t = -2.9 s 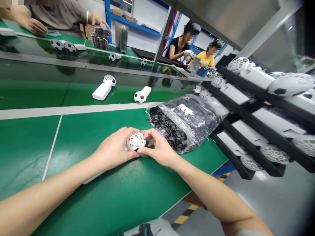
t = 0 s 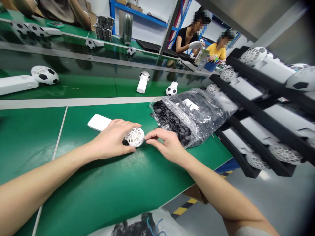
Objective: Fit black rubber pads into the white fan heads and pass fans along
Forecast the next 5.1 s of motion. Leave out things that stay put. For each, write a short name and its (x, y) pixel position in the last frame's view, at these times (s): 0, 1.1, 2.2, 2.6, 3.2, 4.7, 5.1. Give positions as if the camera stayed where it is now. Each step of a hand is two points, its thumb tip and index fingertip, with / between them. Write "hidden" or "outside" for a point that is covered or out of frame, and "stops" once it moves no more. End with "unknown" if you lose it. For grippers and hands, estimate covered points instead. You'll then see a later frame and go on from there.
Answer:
white handheld fan: (119, 130) (119, 130) (131, 127) (132, 128) (135, 128) (131, 133) (132, 133)
black rubber pad: (145, 140) (138, 142) (127, 145) (126, 145) (125, 145) hidden hidden
black rubber pad: hidden hidden hidden (137, 146) (136, 147) (112, 140) (114, 140)
left hand: (136, 149)/(140, 128) (142, 146)/(141, 127) (136, 152)/(143, 130) (141, 152)/(143, 130) (140, 152)/(144, 135) (119, 146)/(132, 129) (128, 149)/(131, 129)
right hand: (147, 141)/(145, 141) (139, 143)/(138, 126) (157, 130)/(154, 131) (139, 147)/(138, 147) (151, 135)/(152, 134) (137, 142)/(134, 144) (130, 144)/(127, 148)

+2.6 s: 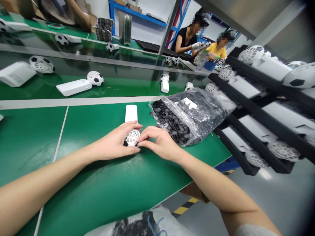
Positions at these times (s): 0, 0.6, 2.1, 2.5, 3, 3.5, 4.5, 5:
white handheld fan: (131, 126) (134, 126) (131, 131) (131, 131) (131, 130) (130, 130) (88, 73) (95, 80)
black rubber pad: (137, 144) (136, 145) (112, 138) (114, 139) (113, 137) (113, 138) hidden hidden
left hand: (140, 150)/(143, 129) (139, 150)/(143, 134) (119, 144)/(131, 128) (127, 146)/(131, 128) (125, 141)/(129, 127) (127, 142)/(129, 127) (91, 82)/(87, 78) (0, 153)/(3, 124)
right hand: (139, 144)/(138, 145) (150, 133)/(152, 133) (136, 140)/(133, 142) (130, 142)/(127, 146) (128, 142)/(127, 141) (127, 139)/(125, 141) unknown

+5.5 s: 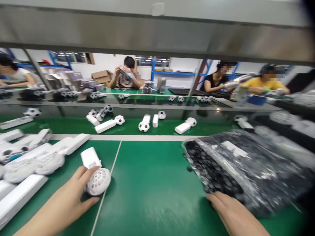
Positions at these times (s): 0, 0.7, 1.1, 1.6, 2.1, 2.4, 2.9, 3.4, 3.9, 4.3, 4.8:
white handheld fan: (95, 172) (152, 174) (151, 178) (153, 176) (151, 173) (153, 164) (153, 163) (152, 163) (157, 163) (160, 161) (162, 160)
black rubber pad: hidden (202, 196) (171, 187) (168, 183) (165, 182) (160, 178) (160, 176) (159, 177) hidden hidden hidden
black rubber pad: hidden hidden hidden hidden hidden (185, 173) (172, 180) (171, 181) (171, 185) (166, 184) (160, 179)
left hand: (94, 189)/(97, 168) (168, 186)/(167, 162) (171, 190)/(169, 161) (173, 185)/(170, 167) (158, 176)/(171, 164) (157, 174)/(170, 162) (173, 185)/(169, 163) (171, 183)/(167, 165) (171, 188)/(172, 168) (171, 189)/(173, 169) (164, 184)/(172, 168)

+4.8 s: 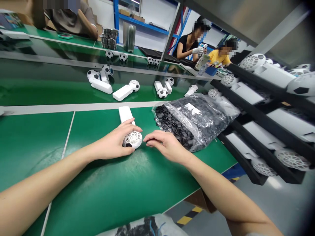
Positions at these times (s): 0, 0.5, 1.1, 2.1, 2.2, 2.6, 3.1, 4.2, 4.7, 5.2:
white handheld fan: (130, 127) (129, 127) (128, 127) (132, 127) (131, 127) (123, 131) (123, 133) (66, 81) (49, 74) (49, 74)
white handheld fan: hidden hidden hidden hidden hidden hidden hidden outside outside (103, 135)
black rubber pad: (146, 144) (146, 141) (138, 144) (136, 145) (133, 145) hidden hidden hidden hidden hidden
left hand: (133, 148)/(141, 133) (138, 148)/(141, 135) (138, 147)/(142, 137) (139, 149)/(138, 135) (135, 148)/(135, 134) (128, 150)/(130, 136) (125, 149)/(129, 137) (90, 97)/(85, 88) (13, 165)/(4, 128) (132, 155)/(117, 134)
right hand: (149, 142)/(143, 142) (146, 142)/(145, 142) (140, 144)/(141, 146) (167, 123)/(162, 123) (163, 127)/(157, 127) (140, 143)/(137, 145) (126, 146)/(127, 147) unknown

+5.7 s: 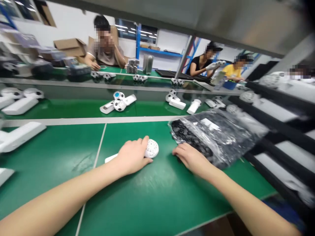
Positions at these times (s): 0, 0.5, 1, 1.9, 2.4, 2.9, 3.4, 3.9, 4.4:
white handheld fan: (135, 153) (135, 153) (137, 156) (141, 154) (139, 154) (135, 145) (136, 145) (136, 144) (140, 143)
black rubber pad: hidden (179, 160) (165, 157) (153, 159) (153, 160) (143, 156) (144, 156) (142, 156) hidden
black rubber pad: hidden hidden hidden hidden hidden (177, 149) (155, 157) (152, 157) (148, 159)
left hand: (151, 159)/(147, 137) (150, 157)/(148, 136) (152, 162)/(151, 139) (155, 161)/(151, 141) (150, 162)/(154, 143) (138, 149)/(153, 141) (156, 165)/(152, 140) (155, 159)/(153, 144) (153, 162)/(152, 143)
right hand: (178, 154)/(172, 157) (180, 162)/(176, 161) (168, 156)/(165, 158) (156, 160)/(155, 145) (178, 153)/(177, 150) (182, 153)/(177, 149) (159, 156)/(154, 159) (153, 157)/(157, 151) (178, 150)/(174, 150)

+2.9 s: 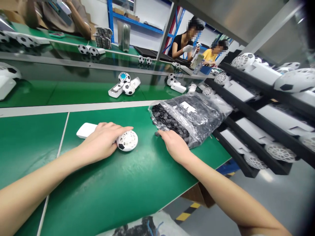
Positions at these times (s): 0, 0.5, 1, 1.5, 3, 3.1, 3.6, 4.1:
white handheld fan: (109, 136) (109, 136) (109, 135) (115, 133) (124, 131) (125, 133) (120, 128) (124, 131)
black rubber pad: (157, 134) (134, 146) (131, 146) (127, 149) (118, 148) (116, 150) hidden hidden
left hand: (115, 140)/(132, 129) (135, 154)/(131, 128) (134, 148)/(131, 133) (133, 151)/(131, 131) (126, 151)/(134, 138) (127, 154)/(134, 141) (117, 146)/(120, 128) (121, 147)/(123, 133)
right hand: (162, 138)/(157, 134) (137, 145)/(133, 148) (132, 146)/(137, 139) (159, 135)/(155, 135) (161, 132)/(161, 132) (156, 134)/(156, 133) (136, 141)/(132, 145) (118, 141)/(115, 140)

